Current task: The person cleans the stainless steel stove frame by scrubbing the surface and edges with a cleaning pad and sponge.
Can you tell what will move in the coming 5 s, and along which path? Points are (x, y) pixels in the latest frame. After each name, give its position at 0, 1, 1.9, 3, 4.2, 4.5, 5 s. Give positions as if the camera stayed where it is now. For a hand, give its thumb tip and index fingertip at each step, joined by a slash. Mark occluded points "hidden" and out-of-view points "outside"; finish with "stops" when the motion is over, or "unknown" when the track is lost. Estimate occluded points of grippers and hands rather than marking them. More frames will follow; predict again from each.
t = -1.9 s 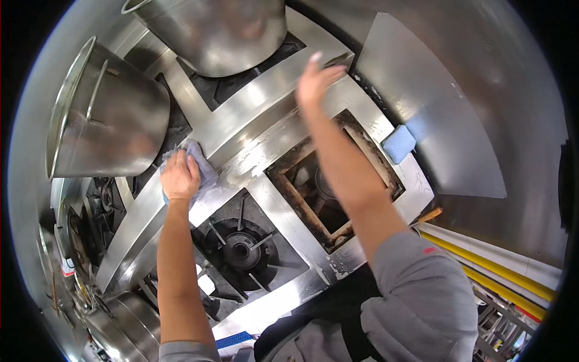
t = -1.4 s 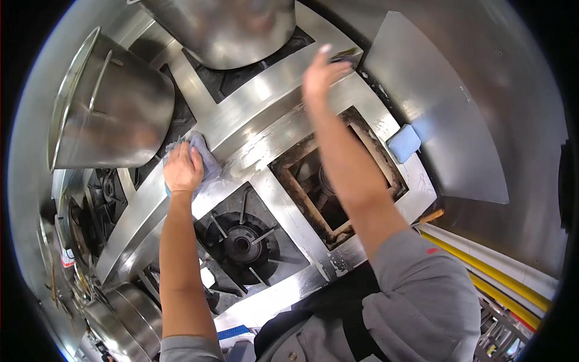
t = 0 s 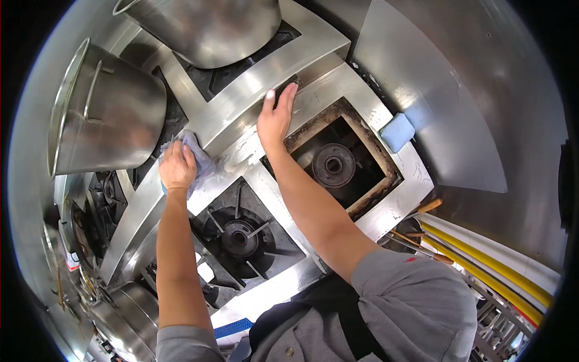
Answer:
dark scouring pad: (286, 88) (304, 86) (311, 125) (307, 78) (311, 76) (308, 77) (319, 70)
right hand: (274, 92)/(294, 85) (301, 87)/(309, 81) (319, 114)/(325, 110) (296, 85)/(309, 74) (300, 79)/(318, 73) (296, 85)/(316, 74) (307, 75)/(325, 67)

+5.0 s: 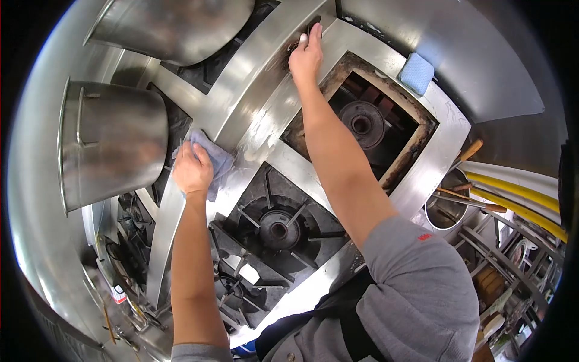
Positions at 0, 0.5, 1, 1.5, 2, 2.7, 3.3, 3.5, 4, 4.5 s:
dark scouring pad: (311, 29) (309, 32) (275, 75) (283, 66) (316, 56) (303, 44) (315, 36) (318, 26) (317, 30) (300, 49)
right hand: (300, 37)/(316, 24) (297, 38)/(315, 29) (267, 82)/(282, 65) (276, 72)/(289, 57) (322, 51)/(318, 46) (277, 53)/(312, 37) (305, 42)/(318, 32) (306, 31)/(316, 19) (301, 33)/(314, 26) (288, 53)/(302, 45)

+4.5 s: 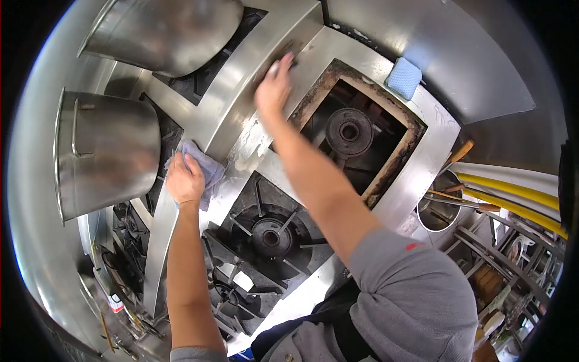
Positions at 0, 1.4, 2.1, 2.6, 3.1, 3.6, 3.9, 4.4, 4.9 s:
dark scouring pad: (288, 59) (261, 92) (308, 27) (309, 32) (296, 45) (286, 61) (315, 25) (321, 23) (317, 27)
right hand: (275, 63)/(289, 54) (255, 99)/(270, 84) (296, 33)/(311, 24) (302, 41)/(310, 33) (285, 50)/(299, 46) (277, 67)/(287, 61) (309, 28)/(316, 28) stops

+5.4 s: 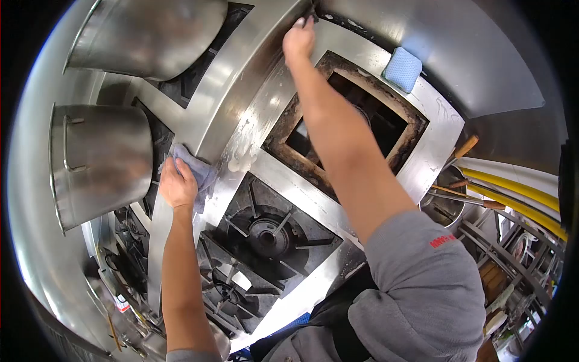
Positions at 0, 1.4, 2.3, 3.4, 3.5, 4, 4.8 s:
dark scouring pad: (309, 17) (304, 82) (251, 88) (308, 21) (295, 34) (266, 69) (287, 35)
right hand: (301, 20)/(309, 19) (308, 81)/(312, 77) (242, 88)/(263, 73) (298, 25)/(302, 23) (287, 38)/(296, 34) (257, 78)/(272, 65) (274, 41)/(290, 33)

